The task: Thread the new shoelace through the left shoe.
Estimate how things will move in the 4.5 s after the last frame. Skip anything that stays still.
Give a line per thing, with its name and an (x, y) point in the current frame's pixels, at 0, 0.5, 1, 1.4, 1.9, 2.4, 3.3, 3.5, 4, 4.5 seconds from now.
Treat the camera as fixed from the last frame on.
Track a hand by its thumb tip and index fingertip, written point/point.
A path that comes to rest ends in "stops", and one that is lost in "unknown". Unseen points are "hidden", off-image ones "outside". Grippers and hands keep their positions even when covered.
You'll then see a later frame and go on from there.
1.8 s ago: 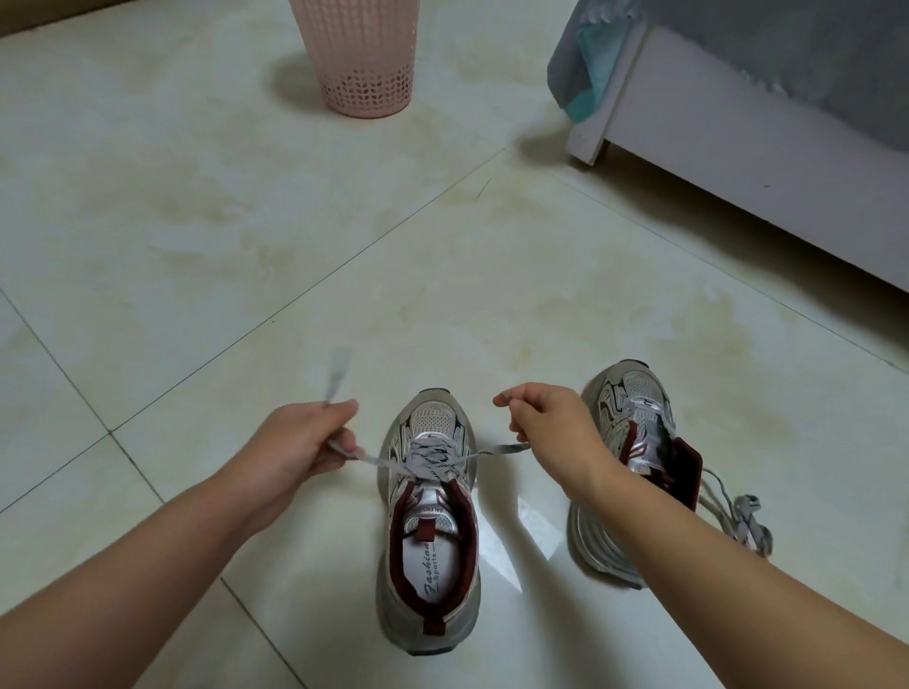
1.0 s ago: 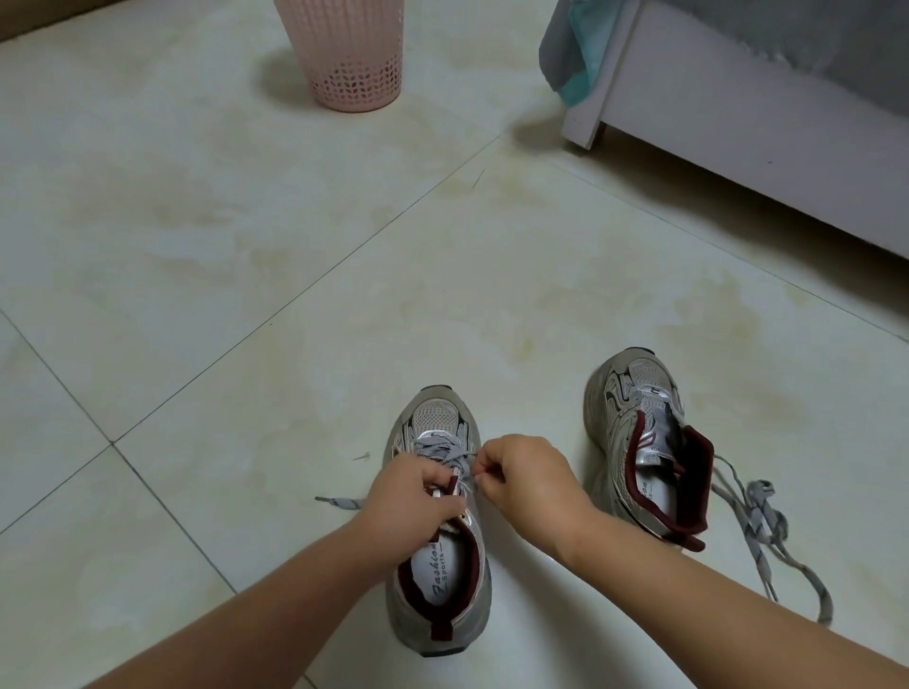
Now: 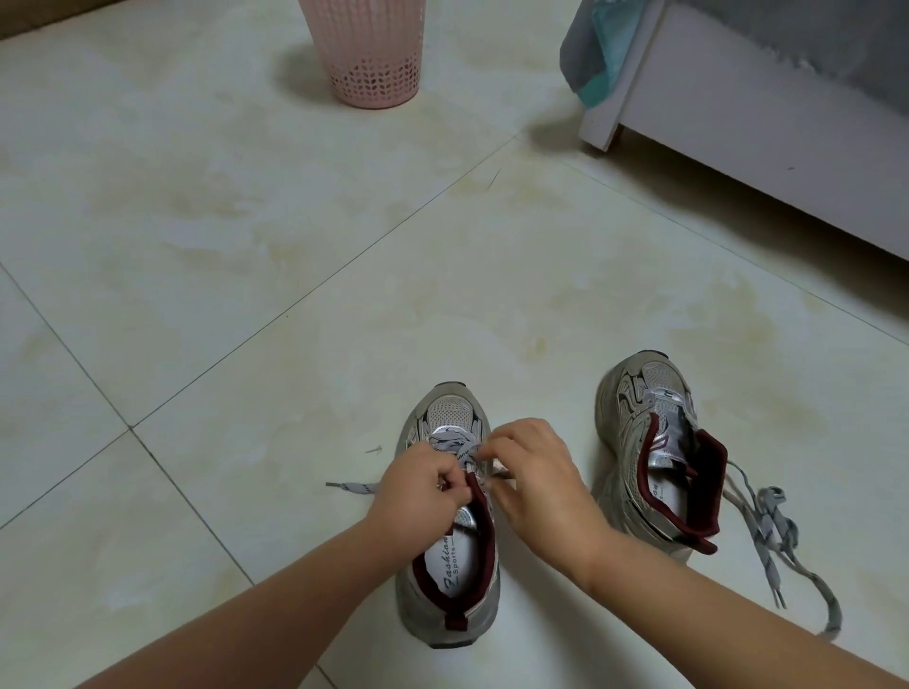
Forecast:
gray sneaker with maroon lining: (449, 517) (456, 513) (457, 514) (445, 524) (443, 522) stops
gray flat shoelace: (456, 446) (450, 459) (465, 466) (447, 477) (435, 468) (426, 455) (423, 464) (425, 472) (423, 468) (423, 463)
left hand: (466, 485)/(467, 496) (424, 414)/(410, 420) (472, 464)/(460, 474) (479, 447)/(468, 462) (411, 485)/(399, 497) (416, 455)/(395, 467) (405, 486)/(404, 493) (410, 484)/(417, 485) (417, 511)/(414, 496) (419, 515)/(413, 499)
right hand: (488, 480)/(478, 459) (490, 512)/(503, 536) (492, 511)/(500, 533) (449, 488)/(474, 469) (506, 431)/(519, 416) (449, 423)/(457, 451) (424, 473)/(449, 505) (431, 492)/(426, 501) (426, 497)/(436, 508) (479, 421)/(482, 431)

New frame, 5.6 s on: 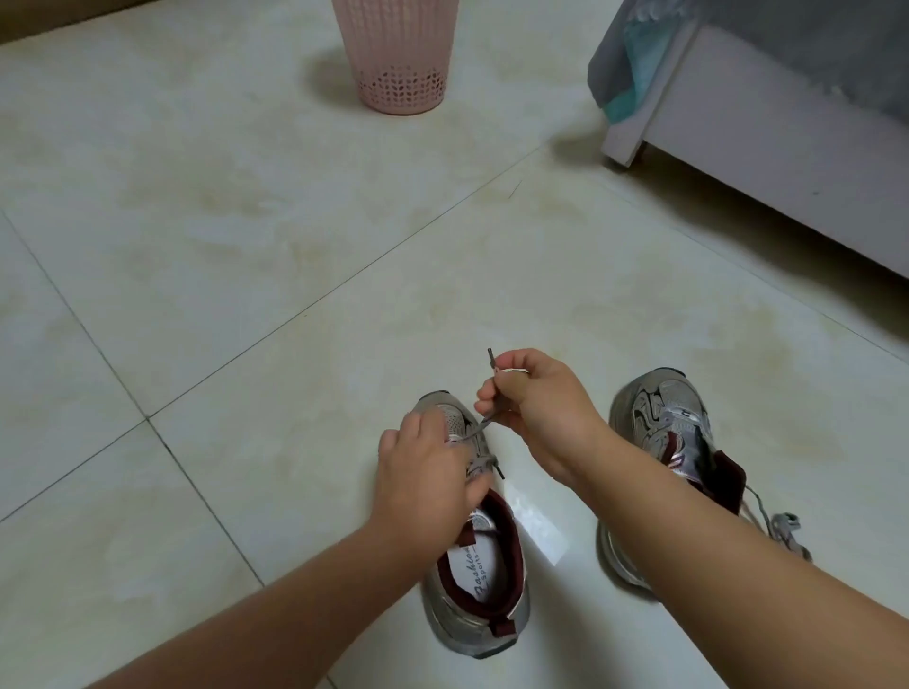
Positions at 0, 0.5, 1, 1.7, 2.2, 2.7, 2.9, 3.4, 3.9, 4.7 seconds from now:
gray flat shoelace: (477, 446) (467, 461) (468, 459) (466, 462) (463, 462) (465, 459) (465, 460) (475, 466) (464, 497) (455, 464)
left hand: (488, 452)/(472, 438) (455, 435)/(450, 459) (517, 484)/(481, 521) (485, 504)/(486, 501) (488, 505)/(487, 507) (492, 502)/(494, 503) (486, 497)/(491, 503) (479, 501)/(478, 509) (501, 461)/(504, 463) (438, 456)/(414, 478)
right hand: (500, 381)/(492, 368) (524, 411)/(517, 412) (503, 468)/(494, 471) (496, 469)/(487, 470) (509, 547)/(521, 532) (495, 475)/(495, 469) (494, 487)/(491, 489) (506, 511)/(523, 520) (478, 476)/(484, 481) (426, 500)/(451, 508)

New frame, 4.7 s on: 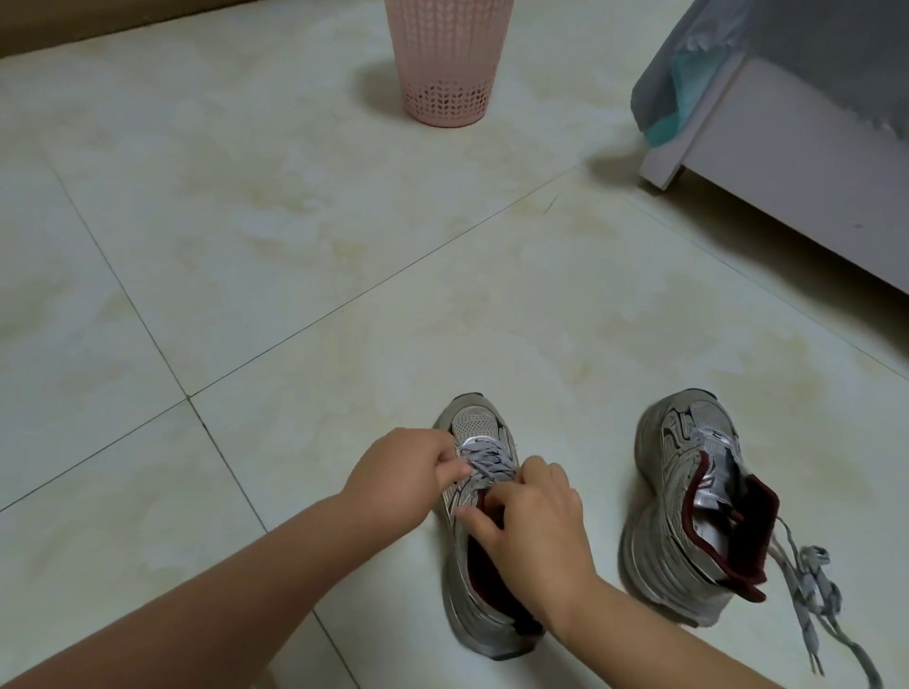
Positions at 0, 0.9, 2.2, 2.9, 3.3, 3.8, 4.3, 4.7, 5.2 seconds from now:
gray flat shoelace: (486, 463) (482, 468) (482, 467) (481, 479) (481, 477) (481, 491) (479, 478) (482, 493) (486, 478)
left hand: (468, 454)/(445, 473) (468, 498)/(472, 505) (470, 501)/(466, 499) (459, 524)/(442, 515) (450, 452)/(455, 462) (456, 451)/(461, 466) (454, 451)/(456, 454) (459, 451)/(450, 453) (456, 463)/(457, 471)
right hand: (454, 497)/(476, 507) (473, 514)/(476, 521) (480, 499)/(478, 505) (529, 494)/(536, 523) (514, 442)/(498, 444) (489, 445)/(482, 451) (495, 441)/(488, 446) (492, 450)/(483, 457) (518, 458)/(515, 463)

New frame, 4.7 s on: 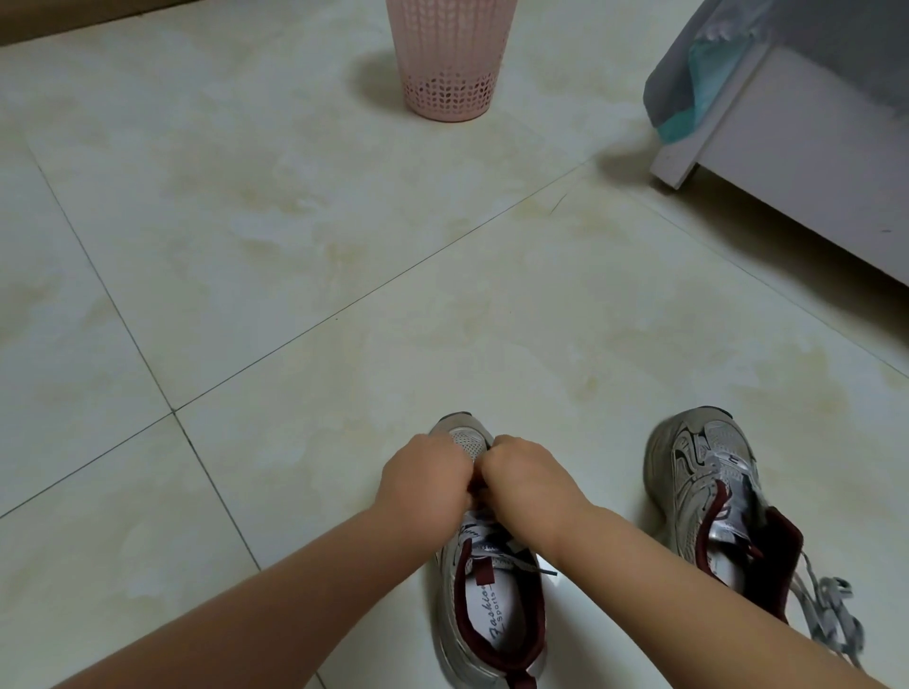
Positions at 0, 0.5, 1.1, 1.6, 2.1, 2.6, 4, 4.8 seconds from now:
left hand: (458, 477)/(448, 478) (454, 490)/(455, 500) (479, 483)/(478, 484) (469, 482)/(465, 495) (498, 490)/(479, 502) (453, 485)/(461, 497) (491, 510)/(472, 518) (455, 493)/(448, 500)
right hand: (493, 476)/(483, 482) (521, 484)/(517, 492) (502, 485)/(501, 485) (514, 486)/(500, 487) (495, 490)/(510, 497) (532, 489)/(533, 500) (487, 502)/(510, 514) (521, 500)/(535, 509)

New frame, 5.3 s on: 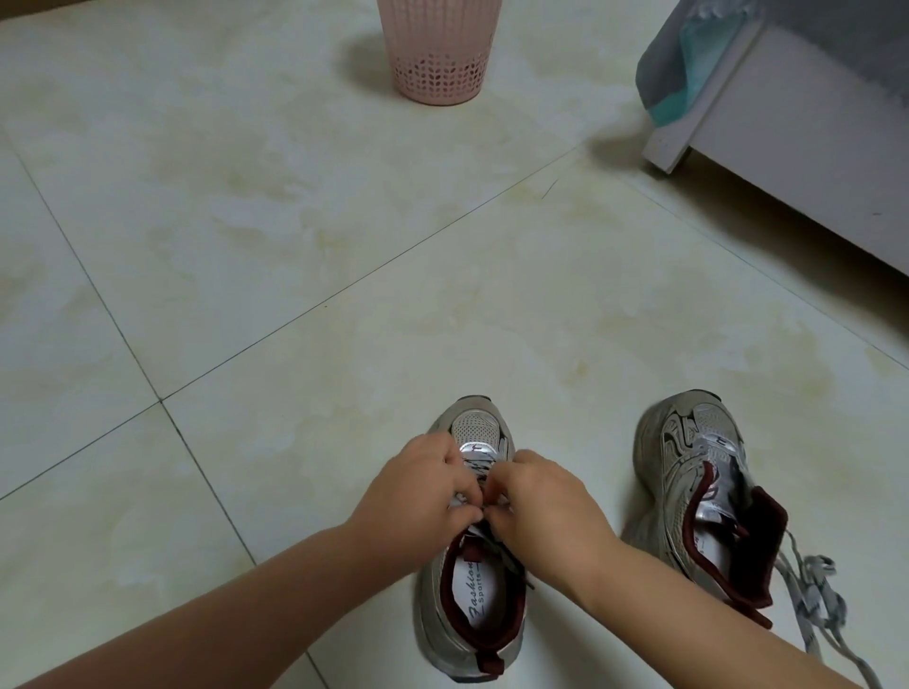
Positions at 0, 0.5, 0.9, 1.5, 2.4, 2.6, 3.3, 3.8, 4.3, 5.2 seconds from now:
gray flat shoelace: (479, 494) (479, 496) (483, 488) (481, 488) (479, 485) (480, 496) (478, 482) (480, 501) (500, 503) (483, 480)
left hand: (489, 497)/(491, 493) (444, 491)/(451, 511) (486, 496)/(471, 502) (483, 497)/(464, 504) (480, 532)/(451, 506) (476, 533)/(451, 516) (484, 544)/(456, 515) (474, 532)/(437, 531) (515, 518)/(515, 505) (484, 411)/(502, 390)
right hand: (480, 492)/(477, 485) (527, 503)/(523, 508) (480, 493)/(498, 499) (486, 489)/(503, 501) (518, 529)/(524, 549) (539, 512)/(555, 546) (484, 514)/(494, 502) (539, 497)/(550, 529) (521, 485)/(525, 512) (480, 445)/(461, 431)

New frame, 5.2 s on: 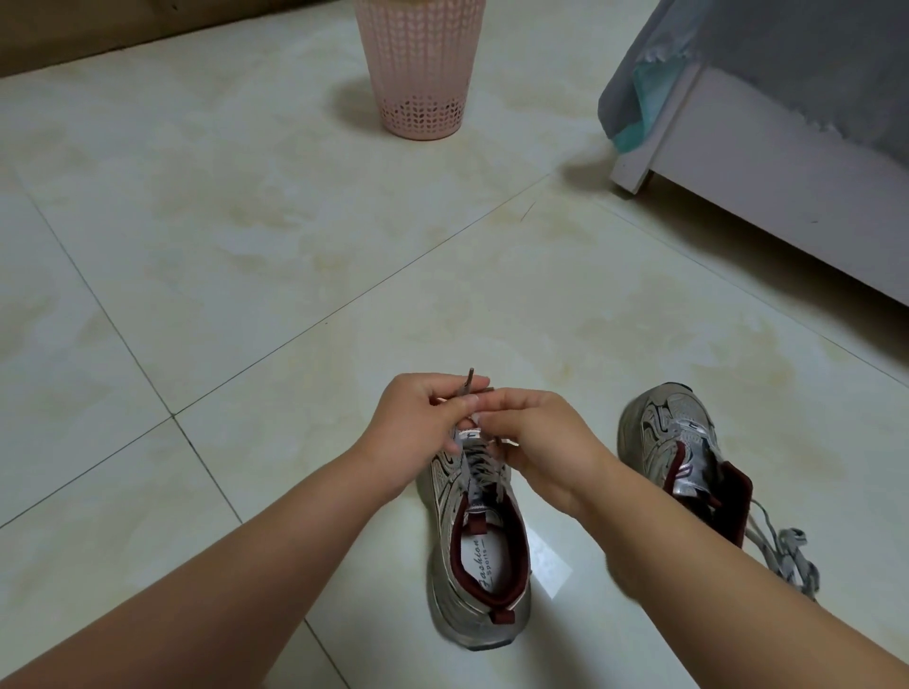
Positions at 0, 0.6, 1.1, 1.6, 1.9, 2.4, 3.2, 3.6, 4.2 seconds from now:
left hand: (478, 397)/(493, 378) (488, 391)/(467, 397) (496, 430)/(480, 410) (492, 416)/(494, 423) (489, 429)/(492, 438) (497, 429)/(510, 424) (406, 448)/(401, 455) (462, 447)/(434, 484) (481, 447)/(491, 455)
right hand: (476, 427)/(459, 413) (448, 430)/(467, 435) (494, 420)/(492, 435) (498, 437)/(494, 417) (484, 446)/(501, 461) (502, 447)/(491, 443) (612, 484)/(582, 481) (516, 456)/(544, 457) (519, 448)/(518, 462)

